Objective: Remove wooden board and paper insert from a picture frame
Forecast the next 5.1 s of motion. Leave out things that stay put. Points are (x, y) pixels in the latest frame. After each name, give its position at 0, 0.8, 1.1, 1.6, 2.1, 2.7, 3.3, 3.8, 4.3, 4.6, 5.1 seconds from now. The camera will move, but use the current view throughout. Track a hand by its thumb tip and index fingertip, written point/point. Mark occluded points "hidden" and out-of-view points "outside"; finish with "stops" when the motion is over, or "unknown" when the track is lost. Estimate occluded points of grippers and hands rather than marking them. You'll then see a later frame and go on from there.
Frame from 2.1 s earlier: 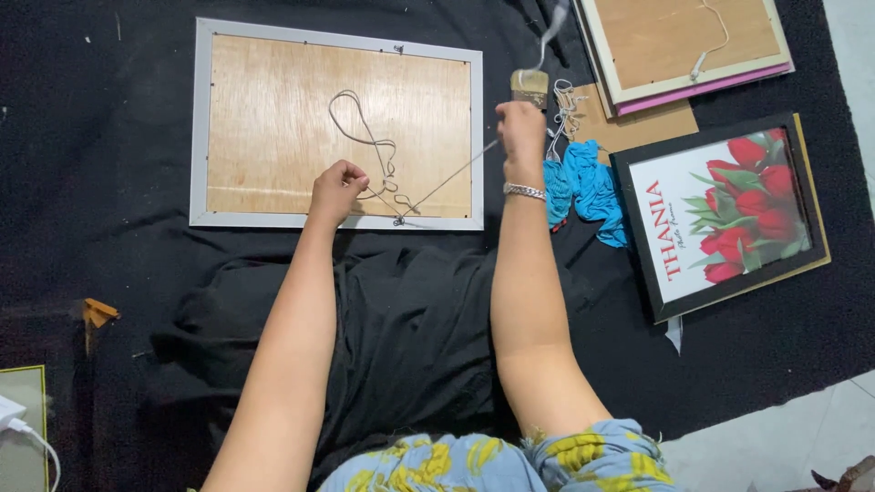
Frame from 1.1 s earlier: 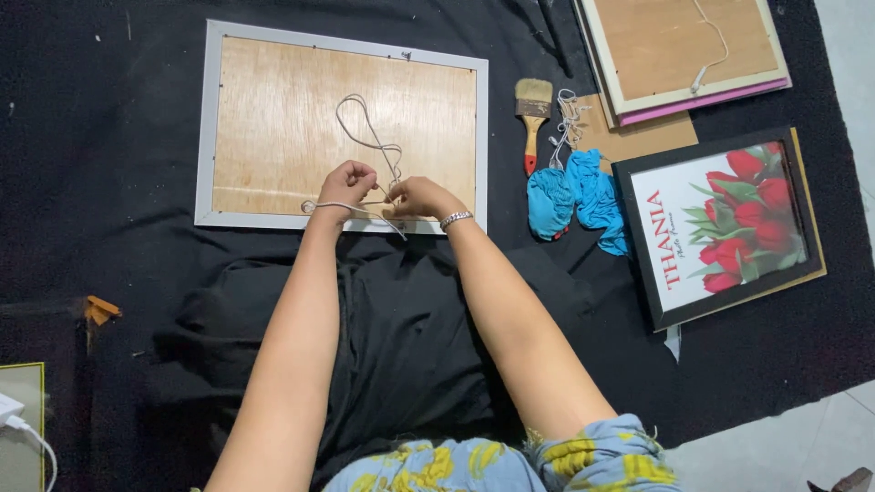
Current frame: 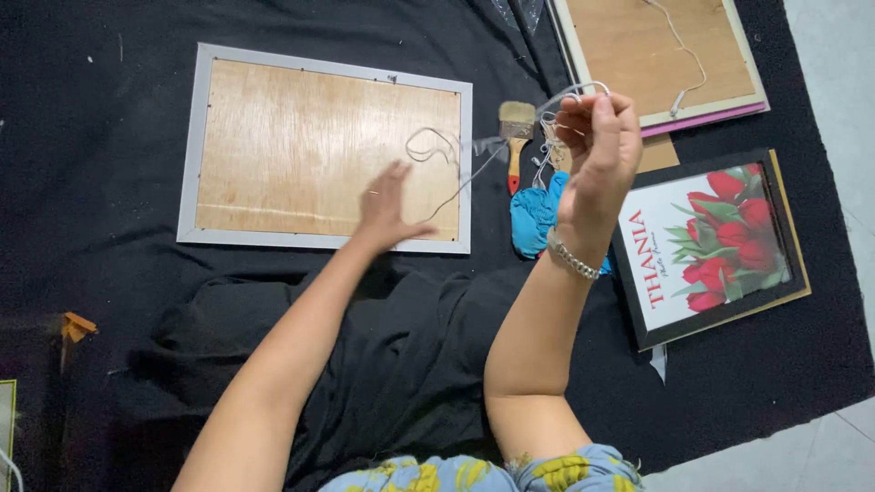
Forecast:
white hanging cord: (485, 145) (584, 191) (481, 144) (466, 156) (548, 159) (541, 172) stops
white picture frame: (328, 152) (328, 152) (328, 152) (328, 152) (328, 152) (328, 152) (328, 152) (348, 158) stops
wooden backing board: (328, 152) (328, 152) (328, 152) (328, 152) (328, 152) (328, 152) (328, 152) (348, 156) stops
blue cloth: (541, 219) (541, 219) (541, 219) (541, 219) (541, 219) (541, 219) (541, 219) (541, 219) (541, 219) (541, 219) (575, 189)
left hand: (438, 231)/(408, 164) (437, 220)/(439, 223) (432, 153)/(424, 160) (449, 165)/(445, 140) (293, 212)/(284, 206) (375, 224)/(373, 205) (381, 251)/(388, 231) (403, 237)/(401, 233) (392, 257)/(379, 198) (375, 259)/(374, 195) (376, 255)/(370, 192)
right hand: (603, 100)/(585, 104) (798, 176)/(755, 183) (526, 128)/(525, 138) (477, 149)/(477, 138) (564, 155)/(601, 115) (401, 152)/(397, 132) (532, 121)/(527, 117) (464, 181)/(466, 178) (554, 170)/(558, 148) (559, 150)/(558, 142) (562, 189)/(583, 175)

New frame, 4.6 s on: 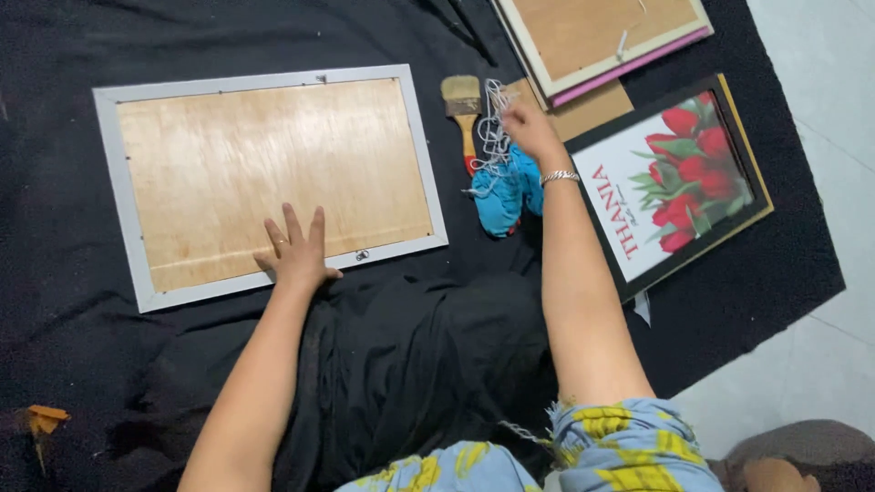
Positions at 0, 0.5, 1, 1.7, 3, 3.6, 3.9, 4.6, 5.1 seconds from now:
blue cloth: (511, 191) (525, 164) stops
red utility knife: hidden (501, 207) (500, 200) (434, 151) (408, 108) (402, 104) (408, 106) (407, 94) (423, 54)
left hand: (336, 279)/(318, 213) (335, 276)/(313, 212) (335, 278)/(315, 214) (329, 274)/(312, 215) (336, 239)/(274, 193) stops
right hand: (502, 126)/(501, 117) (513, 166)/(533, 147) (490, 212)/(509, 195) (441, 94)/(435, 145) (411, 116)/(416, 94) (405, 115)/(410, 94) (412, 118)/(415, 93) (411, 102)/(413, 87) (418, 67)/(419, 59)

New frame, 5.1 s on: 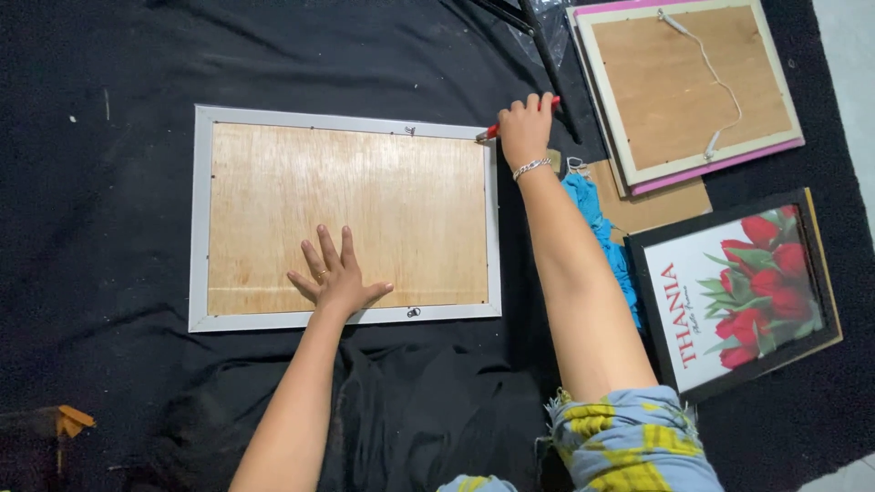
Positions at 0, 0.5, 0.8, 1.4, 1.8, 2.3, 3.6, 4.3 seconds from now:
red utility knife: (517, 120) (507, 132) (405, 198) (278, 212) (262, 193) (257, 190) (503, 234) (514, 202)
left hand: (392, 288)/(344, 232) (389, 287)/(343, 233) (351, 241)/(336, 219) (262, 260)/(208, 244) (264, 270)/(202, 250) (269, 267)/(207, 246) (235, 184)/(211, 182) (214, 181)/(195, 182)
right hand: (504, 127)/(507, 119) (495, 127)/(503, 124) (399, 210)/(403, 184) (274, 236)/(281, 208) (264, 210)/(263, 189) (257, 205)/(261, 186) (513, 245)/(508, 218) (523, 218)/(518, 192)

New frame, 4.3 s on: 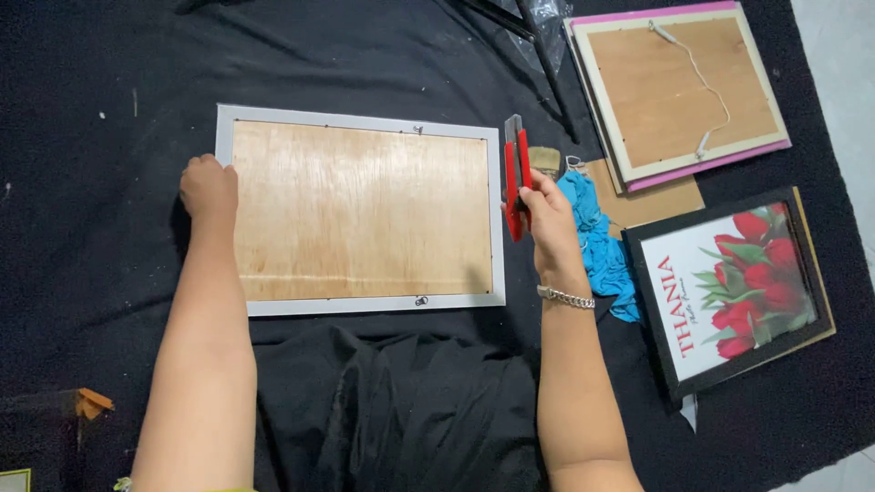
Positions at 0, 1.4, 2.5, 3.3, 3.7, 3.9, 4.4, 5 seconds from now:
red utility knife: (517, 175) (549, 214) (509, 246) (505, 245) (503, 245) (505, 244) (522, 212) (515, 247)
left hand: (228, 168)/(211, 168) (388, 284)/(386, 271) (417, 298)/(419, 251) (437, 298)/(460, 260) (458, 279)/(493, 258) (474, 273)/(495, 259) (444, 296)/(455, 267) (457, 295)/(471, 264)
right hand: (525, 190)/(521, 167) (546, 201)/(530, 206) (500, 248)/(505, 247) (510, 238)/(507, 252) (507, 235)/(504, 250) (510, 235)/(508, 251) (524, 197)/(529, 208) (512, 250)/(515, 250)

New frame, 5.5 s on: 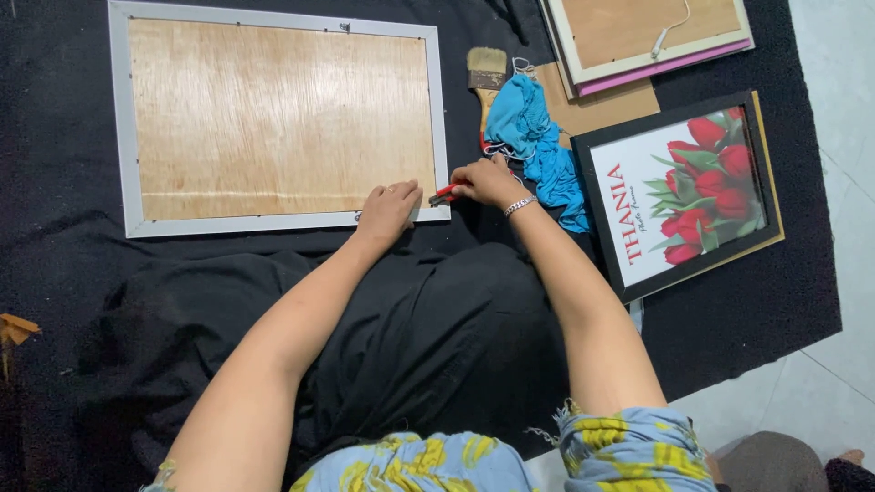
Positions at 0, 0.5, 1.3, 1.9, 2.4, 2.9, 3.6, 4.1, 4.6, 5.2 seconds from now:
red utility knife: (454, 193) (451, 195) (505, 71) (468, 136) (456, 140) (454, 141) (450, 156) (450, 157) (470, 145) (491, 169)
left hand: (408, 227)/(420, 193) (411, 228)/(425, 197) (429, 227)/(432, 209) (435, 211)/(433, 210) (425, 198)/(425, 189) (415, 197)/(438, 180) (414, 195)/(436, 173) (426, 195)/(444, 175) (434, 193)/(442, 183) (296, 154)/(252, 112)
right hand: (451, 190)/(453, 184) (459, 195)/(450, 187) (503, 95)/(506, 77) (458, 135)/(465, 124) (452, 138)/(460, 126) (450, 136)/(460, 154) (450, 148)/(457, 160) (450, 142)/(455, 163) (480, 137)/(494, 150) (428, 108)/(426, 109)

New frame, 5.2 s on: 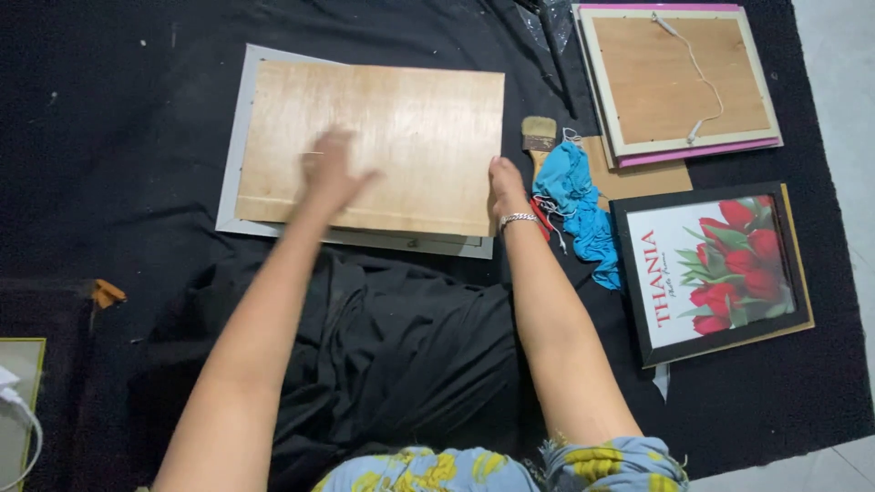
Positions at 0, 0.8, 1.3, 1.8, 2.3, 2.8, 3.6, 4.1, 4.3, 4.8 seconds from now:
wooden backing board: (372, 148) (349, 89) (157, 108) (134, 115) (136, 105) stops
off-white paper insert: hidden (357, 178) (357, 178) (357, 178) (357, 178) (390, 144) (386, 138) (372, 143) (370, 147) (365, 164)
left hand: (380, 172)/(352, 133) (218, 167)/(228, 170) (164, 224)/(170, 226) (143, 223)/(142, 226) (274, 199)/(229, 180) (297, 219)/(244, 178) (291, 213)/(251, 182) (293, 212)/(260, 166) (296, 211)/(266, 169) (305, 183)/(295, 172)
right hand: (490, 152)/(487, 154) (553, 138)/(561, 136) (500, 160)/(501, 152) (504, 166)/(504, 167) (484, 227)/(503, 204) (485, 239)/(515, 203) (489, 228)/(518, 205) (485, 217)/(508, 184) (492, 191)/(507, 185) (517, 178)/(521, 161)

